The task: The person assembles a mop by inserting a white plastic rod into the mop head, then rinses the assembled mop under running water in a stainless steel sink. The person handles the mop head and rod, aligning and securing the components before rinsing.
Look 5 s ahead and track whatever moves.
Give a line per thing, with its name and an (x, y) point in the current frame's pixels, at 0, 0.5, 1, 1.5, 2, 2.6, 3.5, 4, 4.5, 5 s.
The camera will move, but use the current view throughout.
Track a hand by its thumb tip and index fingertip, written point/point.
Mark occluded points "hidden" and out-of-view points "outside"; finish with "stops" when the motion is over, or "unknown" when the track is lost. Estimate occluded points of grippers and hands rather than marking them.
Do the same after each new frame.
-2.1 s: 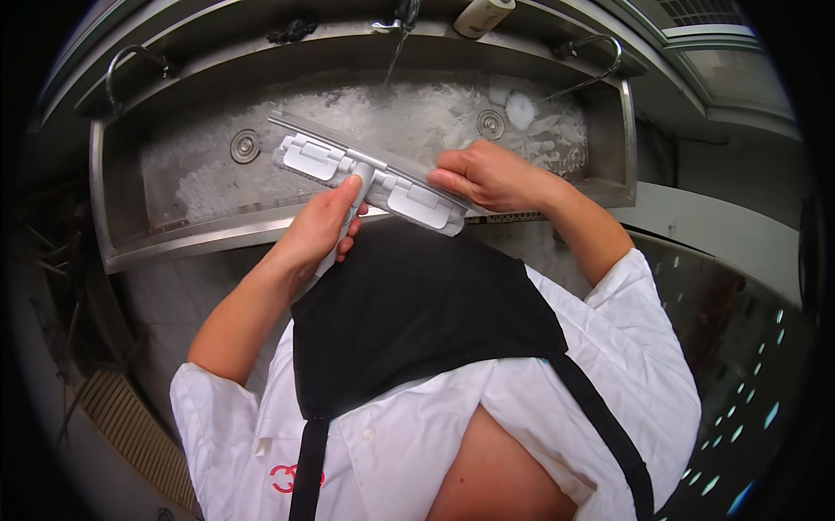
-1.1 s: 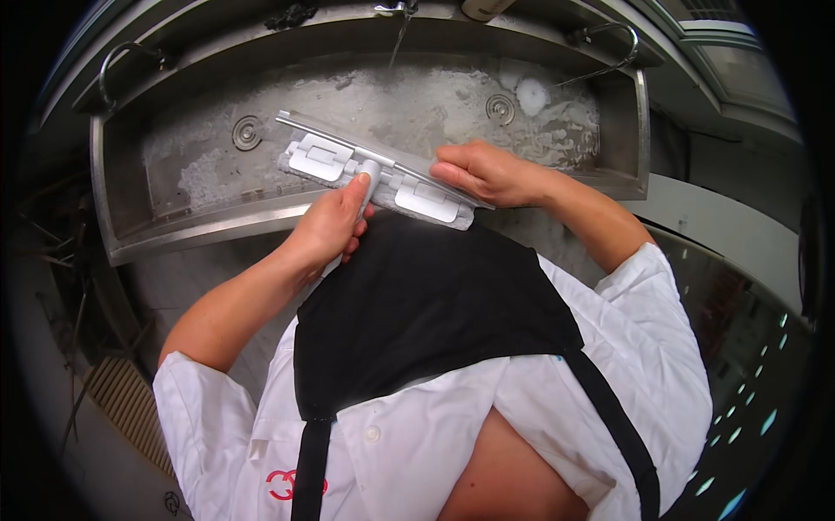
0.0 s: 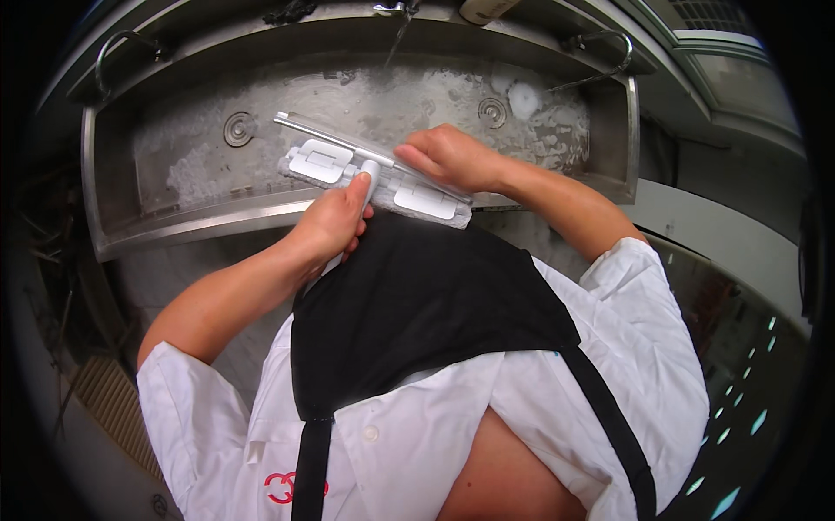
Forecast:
flat mop with white-grey head and metal handle: (367, 178) (368, 181) (369, 186) (369, 184) (370, 183) (280, 133) (277, 36) stops
long grey squeegee strip: (377, 151) (366, 146) (371, 150) (385, 158) (379, 155) (493, 133) (456, 115) (421, 104) (397, 98) (384, 80)
left hand: (369, 171)/(368, 217) (370, 175)/(370, 219) (370, 177)/(372, 218) (369, 175)/(372, 215) (365, 176)/(370, 211) (280, 120)/(294, 155) (285, 29)/(283, 40) (289, 38)/(281, 48) (357, 51)/(367, 43) (351, 27)/(376, 48)
right hand: (399, 154)/(413, 162) (383, 153)/(401, 161) (389, 167)/(412, 164) (407, 174)/(434, 173) (423, 185)/(446, 187) (520, 161)/(516, 175) (477, 147)/(466, 159) (454, 144)/(440, 131) (434, 153)/(429, 124) (431, 135)/(423, 146)

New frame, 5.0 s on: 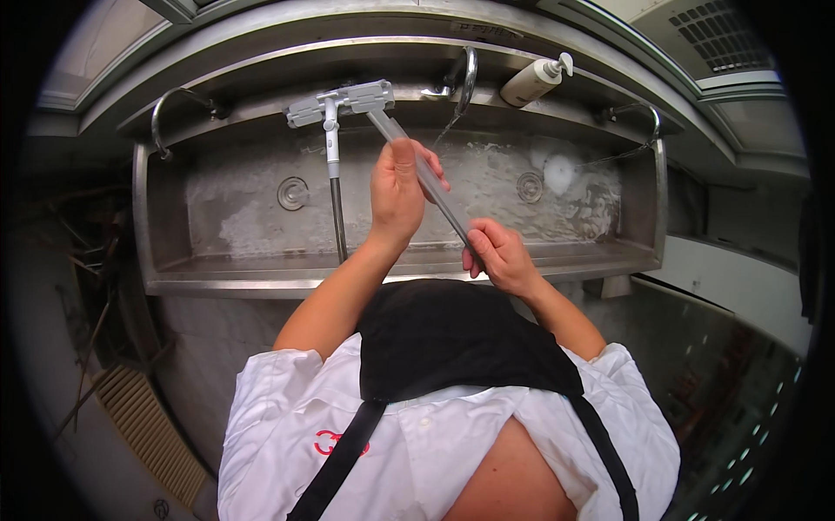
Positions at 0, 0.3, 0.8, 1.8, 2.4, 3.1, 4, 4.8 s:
long grey squeegee strip: (431, 185) (435, 154) (430, 176) (441, 182) (455, 194) (474, 181) (487, 188) (486, 190)
left hand: (401, 140)/(424, 155) (398, 88)/(424, 114) (406, 94)/(415, 111) (428, 102)/(443, 114) (461, 135)/(464, 155) (473, 179)/(490, 200) (482, 190)/(500, 219) (486, 197)/(492, 228)
right hand: (470, 234)/(464, 241) (448, 191)/(464, 200) (429, 164)/(439, 187) (446, 108)/(453, 111) (480, 87)/(482, 112) (490, 86)/(489, 110) (514, 97)/(504, 118) (518, 102)/(510, 114)

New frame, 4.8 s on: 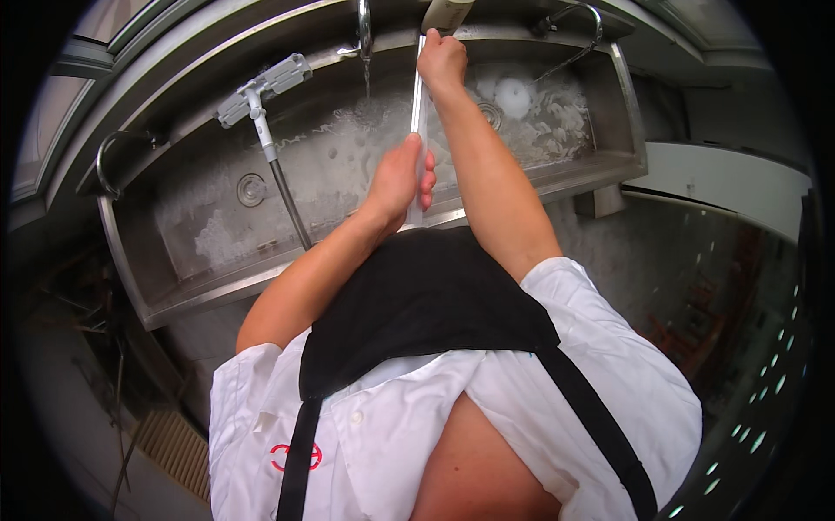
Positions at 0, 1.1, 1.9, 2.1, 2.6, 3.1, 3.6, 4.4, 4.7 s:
long grey squeegee strip: (419, 125) (325, 134) (321, 159) (319, 159) (346, 152) (340, 163) (342, 167) (336, 162) (338, 159)
left hand: (414, 131)/(431, 161) (298, 125)/(335, 126) (287, 138)/(323, 133) (285, 137)/(322, 131) (319, 132)/(357, 134) (303, 142)/(345, 140) (309, 138)/(344, 146) (310, 137)/(345, 176) (313, 134)/(347, 176)
right hand: (432, 30)/(430, 46) (385, 197)/(398, 221) (385, 223)/(407, 237) (386, 224)/(408, 239) (377, 193)/(394, 214) (387, 219)/(405, 231) (384, 238)/(407, 240) (382, 273)/(412, 266) (383, 280)/(417, 265)

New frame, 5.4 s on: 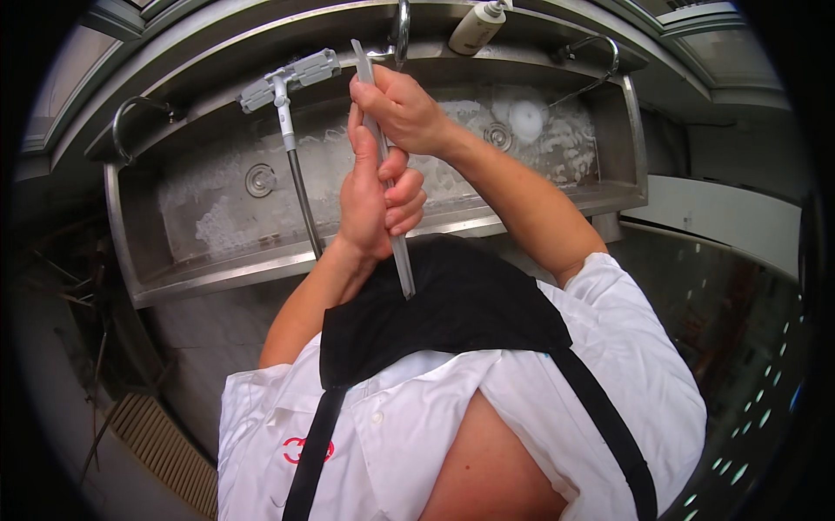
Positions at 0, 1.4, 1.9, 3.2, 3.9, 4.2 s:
long grey squeegee strip: (382, 165) (375, 143) (378, 151) (372, 130) (329, 121) (330, 121)
left hand: (354, 126)/(382, 176) (348, 111)/(389, 142) (356, 121)/(392, 161) (338, 95)/(396, 102) (247, 75)/(307, 26) (248, 85)/(319, 73)
right hand: (346, 88)/(353, 102) (370, 100)/(351, 93) (369, 119)/(362, 113) (382, 57)/(360, 84) (381, 177)/(395, 198) (378, 197)/(395, 203)

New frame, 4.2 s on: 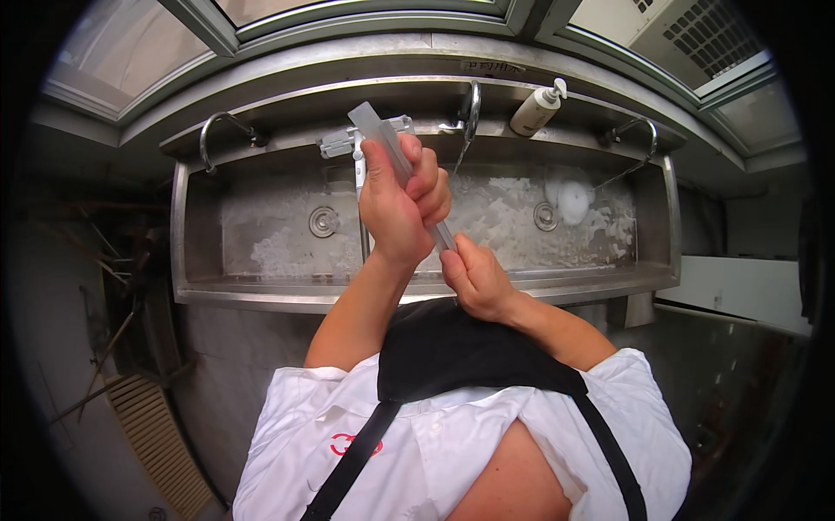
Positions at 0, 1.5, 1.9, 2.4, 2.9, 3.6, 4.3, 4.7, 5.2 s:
long grey squeegee strip: (415, 186) (467, 305) (468, 318) (448, 317) (467, 316) (473, 303) (476, 311) (478, 314) (444, 211)
left hand: (358, 143)/(416, 148) (478, 315)/(473, 297) (476, 325)/(474, 311) (482, 329)/(477, 316) (475, 320)/(470, 306) (482, 315)/(475, 298) (477, 318)/(475, 314) (478, 319)/(474, 315) (438, 173)/(456, 191)
right hand: (440, 256)/(453, 263) (483, 314)/(488, 302) (487, 326)/(489, 314) (487, 321)/(494, 313) (485, 322)/(486, 308) (497, 308)/(497, 301) (504, 312)/(506, 305) (505, 314)/(503, 306) (479, 239)/(485, 220)

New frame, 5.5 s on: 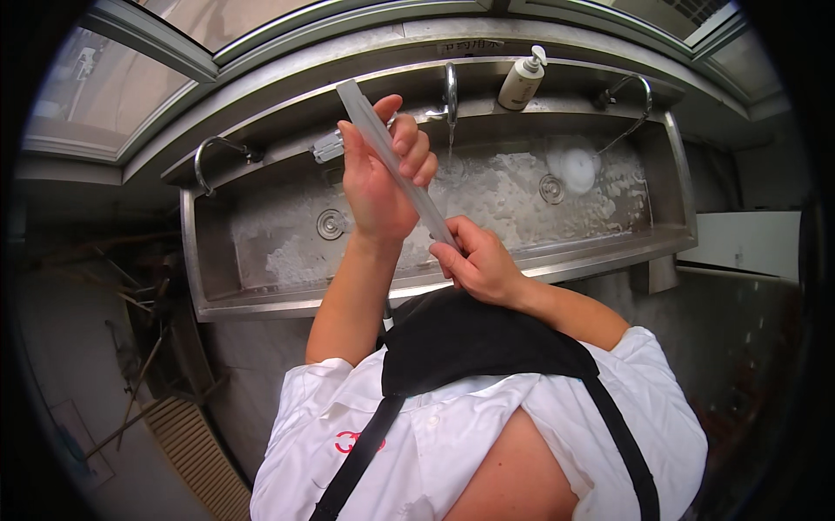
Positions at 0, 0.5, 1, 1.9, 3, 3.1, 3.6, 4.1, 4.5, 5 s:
long grey squeegee strip: (406, 176) (414, 172) (430, 211) (431, 230) (436, 226) (436, 226) (442, 223) (447, 229) (448, 233) (425, 250)
left hand: (339, 124)/(398, 98) (386, 132)/(417, 106) (430, 173)/(456, 162) (421, 216)/(443, 249) (446, 233)/(449, 215) (448, 231)/(448, 216) (443, 224)/(452, 212) (444, 229)/(462, 210) (450, 229)/(459, 208) (429, 194)/(465, 237)
right hand: (434, 249)/(437, 242) (456, 199)/(461, 176) (455, 191)/(449, 189) (448, 216)/(431, 207) (444, 219)/(438, 210) (442, 219)/(439, 211) (447, 211)/(456, 214) (461, 214)/(449, 212) (460, 225)/(454, 222) (471, 183)/(459, 184)

